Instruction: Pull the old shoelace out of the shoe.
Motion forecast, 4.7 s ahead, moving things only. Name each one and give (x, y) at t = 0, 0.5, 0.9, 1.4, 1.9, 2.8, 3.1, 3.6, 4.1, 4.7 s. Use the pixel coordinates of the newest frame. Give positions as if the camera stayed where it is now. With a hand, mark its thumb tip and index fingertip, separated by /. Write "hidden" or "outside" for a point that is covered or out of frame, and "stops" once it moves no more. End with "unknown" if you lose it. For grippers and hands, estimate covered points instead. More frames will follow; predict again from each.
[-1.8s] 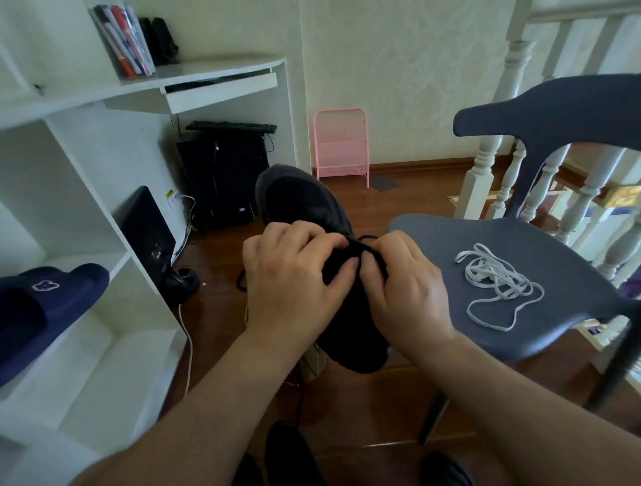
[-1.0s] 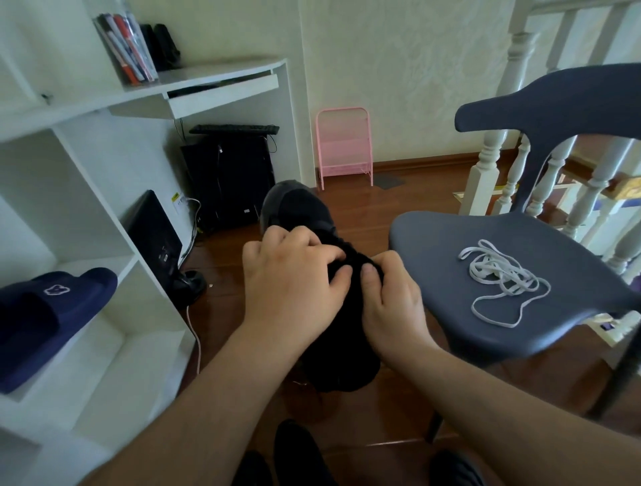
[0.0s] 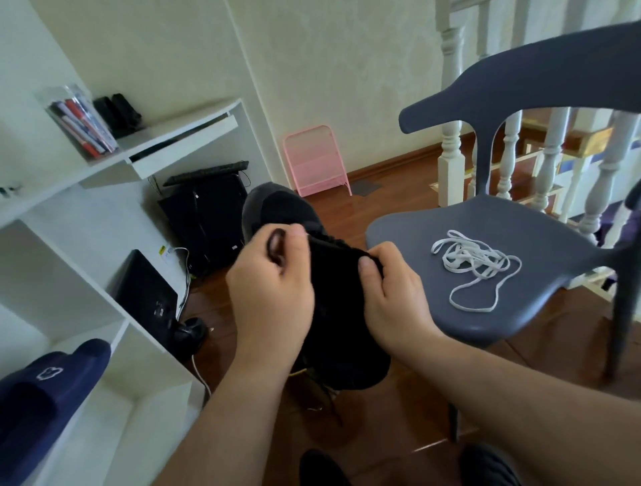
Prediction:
black sneaker: (325, 291) (336, 275) (329, 274) (327, 310) (303, 312) (295, 323) (312, 328) (281, 308) (313, 329) (308, 331)
black shoelace: (290, 235) (265, 295) (316, 245) (317, 262) (351, 263) (353, 292) (295, 273) (371, 293) (300, 278) (368, 300)
left hand: (293, 223)/(305, 252) (233, 286)/(235, 264) (325, 280)/(297, 273) (304, 272)/(298, 288) (273, 269)/(272, 293) (270, 276)/(269, 296) (289, 280)/(289, 297) (240, 271)/(242, 290) (292, 283)/(289, 302) (281, 283)/(278, 301)
right hand: (362, 257)/(365, 273) (387, 245)/(387, 263) (369, 252)/(370, 267) (327, 273)/(330, 266) (366, 263)/(369, 259) (360, 272)/(363, 261) (298, 280)/(304, 272) (388, 259)/(392, 267) (303, 287)/(308, 279) (371, 275)/(374, 268)

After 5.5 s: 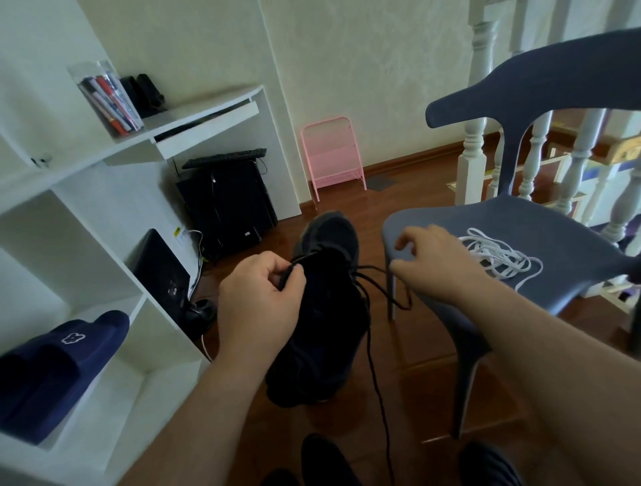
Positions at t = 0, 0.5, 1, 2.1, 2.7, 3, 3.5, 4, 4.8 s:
black sneaker: (324, 311) (337, 316) (336, 312) (331, 306) (328, 281) (323, 302) (339, 287) (334, 301) (341, 299)
black shoelace: (379, 286) (352, 262) (386, 305) (384, 301) (348, 242) (320, 257) (306, 282) (327, 257) (334, 265)
left hand: (297, 264)/(295, 282) (313, 267)/(309, 286) (313, 266)/(310, 284) (292, 262)/(289, 285) (297, 277)/(298, 247) (314, 263)/(307, 255) (292, 274)/(286, 300) (328, 265)/(332, 274) (332, 277)/(334, 288)
right hand: (395, 264)/(396, 257) (353, 257)/(361, 265) (356, 263)/(357, 255) (354, 253)/(382, 259) (354, 248)/(353, 257) (333, 267)/(336, 274) (366, 242)/(366, 249) (348, 257)/(351, 263) (357, 251)/(359, 256)

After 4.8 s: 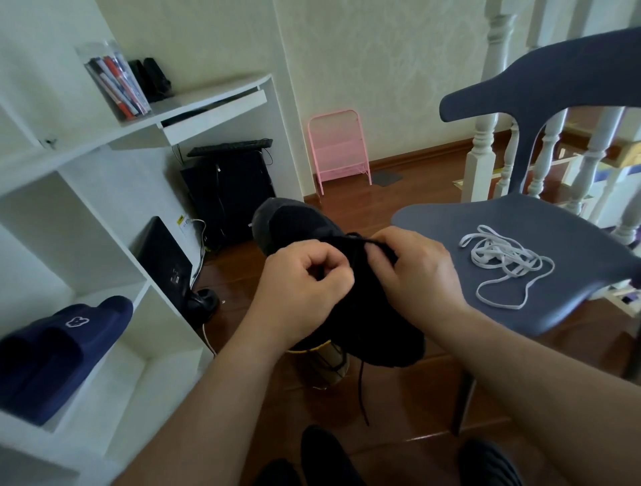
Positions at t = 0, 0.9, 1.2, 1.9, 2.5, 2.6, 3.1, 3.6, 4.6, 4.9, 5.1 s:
black sneaker: (353, 291) (356, 266) (349, 292) (365, 295) (364, 288) (374, 281) (349, 295) (355, 283) (351, 295) (368, 274) (371, 273)
black shoelace: (349, 256) (320, 281) (333, 248) (336, 272) (352, 273) (348, 295) (350, 243) (347, 240) (353, 243) (348, 338) (328, 321)
left hand: (345, 267)/(348, 279) (313, 302)/(297, 314) (337, 255)/(331, 243) (323, 274)/(325, 283) (342, 270)/(353, 280) (337, 289)/(343, 301) (349, 239)/(346, 242) (333, 239)/(343, 264) (347, 245)/(354, 253) (334, 296)/(328, 306) (318, 261)/(297, 294)
right hand: (371, 242)/(372, 247) (390, 233)/(389, 239) (370, 245)/(371, 250) (374, 246)/(379, 248) (377, 238)/(379, 244) (390, 232)/(392, 239) (360, 249)/(362, 255) (377, 240)/(380, 246) (361, 251)/(364, 254) (388, 234)/(390, 241) (397, 228)/(397, 239)

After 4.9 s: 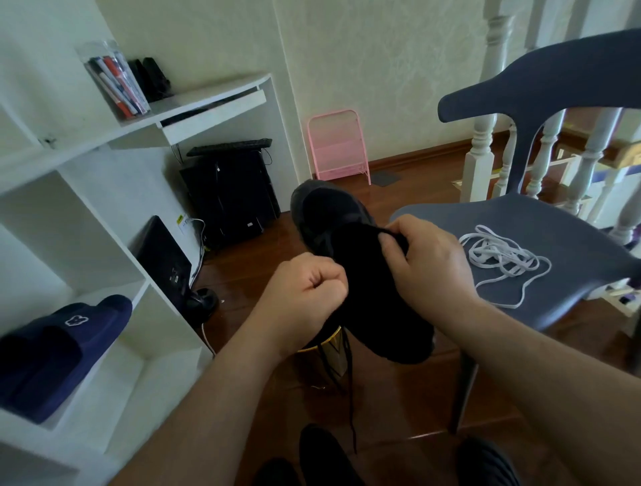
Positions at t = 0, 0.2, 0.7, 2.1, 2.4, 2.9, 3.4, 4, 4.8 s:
black sneaker: (366, 273) (369, 272) (347, 283) (357, 306) (342, 296) (350, 310) (342, 305) (351, 310) (336, 307)
black shoelace: (346, 336) (326, 319) (334, 231) (349, 257) (399, 270) (338, 256) (369, 245) (338, 257) (380, 323)
left hand: (331, 294)/(325, 304) (316, 260)/(295, 292) (327, 265)/(315, 252) (337, 261)/(334, 274) (313, 252)/(314, 261) (329, 259)/(329, 270) (316, 256)/(317, 266) (329, 262)/(330, 273) (313, 261)/(313, 273)
right hand: (385, 233)/(387, 241) (395, 228)/(395, 239) (374, 244)/(379, 258) (349, 266)/(358, 258) (399, 238)/(409, 252) (339, 268)/(347, 244) (377, 249)/(381, 254) (339, 263)/(350, 258) (351, 259)/(354, 257)

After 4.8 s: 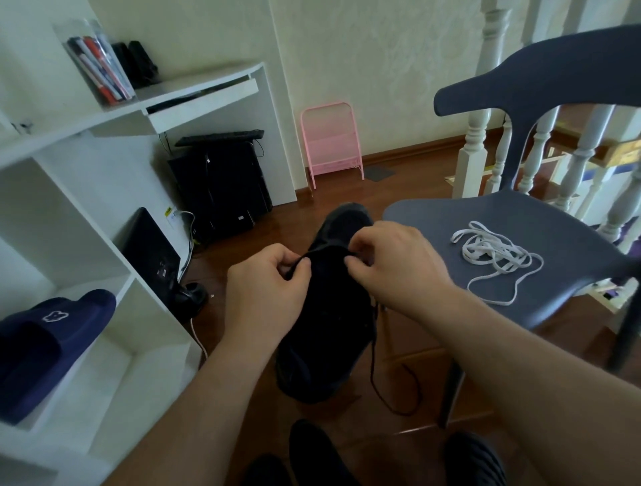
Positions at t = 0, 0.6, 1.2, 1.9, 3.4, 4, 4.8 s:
black sneaker: (329, 304) (337, 295) (343, 305) (331, 303) (321, 311) (326, 306) (336, 317)
black shoelace: (374, 321) (373, 252) (340, 248) (343, 244) (388, 282) (378, 301) (342, 256)
left hand: (305, 256)/(305, 269) (307, 248)/(308, 260) (320, 257)/(321, 270) (309, 253)/(310, 266) (298, 260)/(295, 271) (302, 256)/(301, 266) (313, 262)/(310, 274)
right hand: (344, 255)/(347, 253) (378, 234)/(384, 249) (346, 242)/(351, 243) (348, 247)/(349, 237) (411, 260)/(412, 257) (363, 243)/(374, 253) (351, 255)/(350, 257)

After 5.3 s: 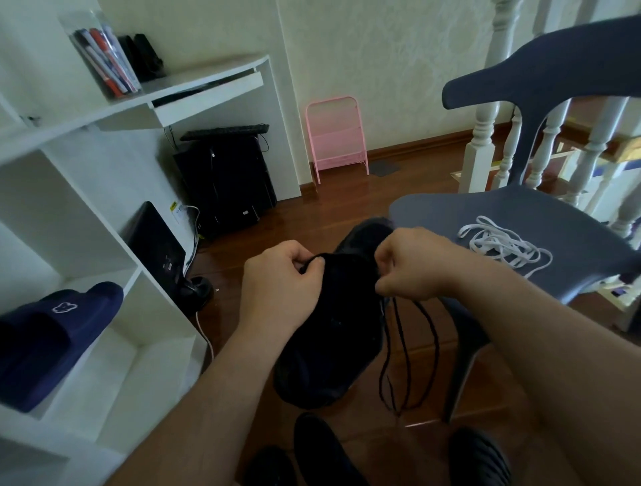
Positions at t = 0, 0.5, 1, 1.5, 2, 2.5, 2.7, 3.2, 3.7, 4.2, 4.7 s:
black sneaker: (335, 313) (332, 302) (353, 295) (346, 298) (365, 298) (358, 307) (362, 308) (381, 312) (361, 324) (373, 326) (365, 321)
black shoelace: (396, 321) (391, 304) (337, 240) (335, 249) (334, 239) (341, 258) (333, 264) (270, 228) (337, 267) (325, 246) (345, 262)
left hand: (317, 252)/(315, 262) (305, 252)/(303, 265) (313, 265)/(311, 255) (338, 257)/(332, 240) (300, 238)/(308, 233) (351, 271)/(338, 256) (336, 267)/(331, 262) (238, 225)/(257, 226) (348, 281)/(336, 265) (311, 238)/(313, 236) (363, 283)/(340, 259)
right hand: (380, 285)/(396, 283) (377, 238)/(382, 239) (372, 248)/(395, 256) (343, 253)/(363, 267) (375, 249)/(390, 260) (360, 265)/(380, 273) (358, 268)/(376, 277) (384, 262)/(402, 270) (352, 270)/(365, 275) (363, 271)/(370, 275) (361, 268)/(365, 273)

